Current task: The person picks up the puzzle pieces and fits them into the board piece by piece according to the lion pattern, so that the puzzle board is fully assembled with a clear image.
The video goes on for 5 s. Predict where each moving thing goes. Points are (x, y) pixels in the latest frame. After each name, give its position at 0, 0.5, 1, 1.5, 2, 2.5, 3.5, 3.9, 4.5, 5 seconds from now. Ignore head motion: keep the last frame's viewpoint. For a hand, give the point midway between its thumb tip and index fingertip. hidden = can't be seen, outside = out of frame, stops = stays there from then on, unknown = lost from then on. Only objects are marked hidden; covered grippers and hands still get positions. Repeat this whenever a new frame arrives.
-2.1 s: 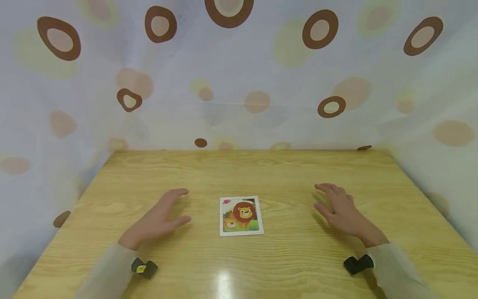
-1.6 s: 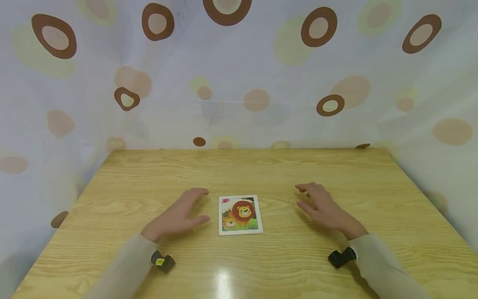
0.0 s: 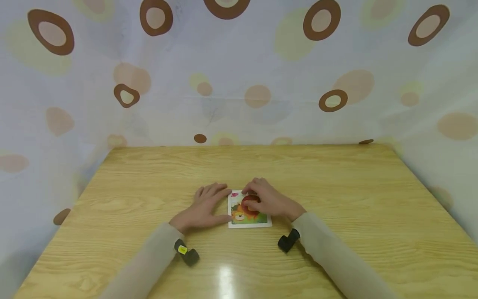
white puzzle piece with pink mark: (236, 196) (236, 196) (236, 196) (236, 196) (236, 196) (236, 196) (238, 194) (238, 194) (238, 193) (244, 189)

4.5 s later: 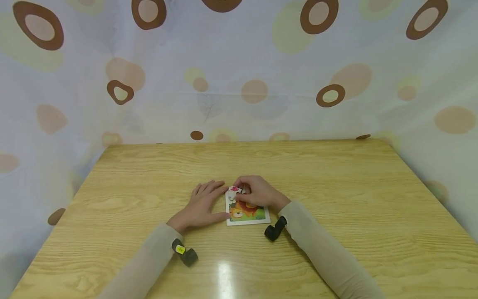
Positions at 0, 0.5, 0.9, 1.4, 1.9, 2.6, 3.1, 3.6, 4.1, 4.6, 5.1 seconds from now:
white puzzle piece with pink mark: (236, 190) (241, 186) (255, 184) (273, 186) (280, 189) stops
right hand: (239, 193) (245, 187) (258, 182) (276, 182) (283, 184) (283, 185) (279, 185) (260, 189) (251, 193) (247, 195) (247, 197)

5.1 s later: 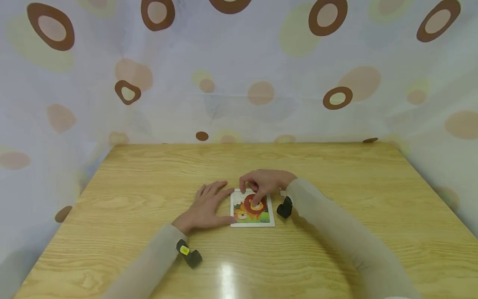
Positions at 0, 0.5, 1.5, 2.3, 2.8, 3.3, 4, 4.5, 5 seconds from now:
white puzzle piece with brown mane: (249, 195) (250, 195) (250, 193) (252, 192) (260, 188) (278, 184) (301, 188) stops
right hand: (251, 198) (252, 198) (253, 195) (255, 189) (266, 185) (285, 182) (305, 186) stops

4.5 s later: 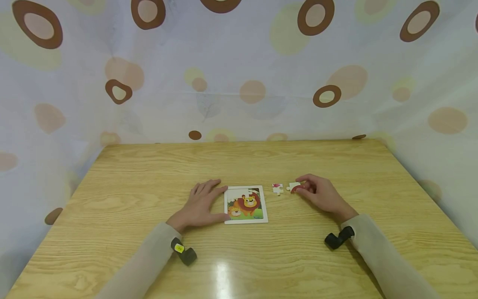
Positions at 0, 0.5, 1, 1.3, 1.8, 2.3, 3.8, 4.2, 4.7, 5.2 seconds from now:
right hand: (299, 185) (297, 185) (300, 182) (300, 181) (287, 179) (276, 183) (255, 193) stops

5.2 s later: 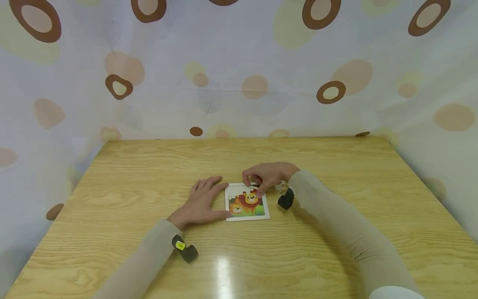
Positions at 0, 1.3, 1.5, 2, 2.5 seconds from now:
puzzle piece with dark green corner and mane: (255, 186) (258, 186) (259, 186) (257, 186) (268, 179)
right hand: (257, 190) (258, 188) (258, 186) (258, 186) (272, 179)

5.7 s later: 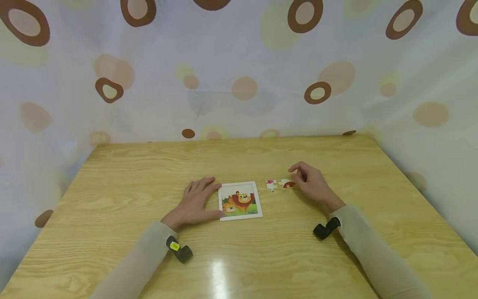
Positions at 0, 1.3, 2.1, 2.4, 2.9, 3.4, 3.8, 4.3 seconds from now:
right hand: (293, 172) (252, 183) (236, 196) (235, 199) (236, 198) (235, 197) stops

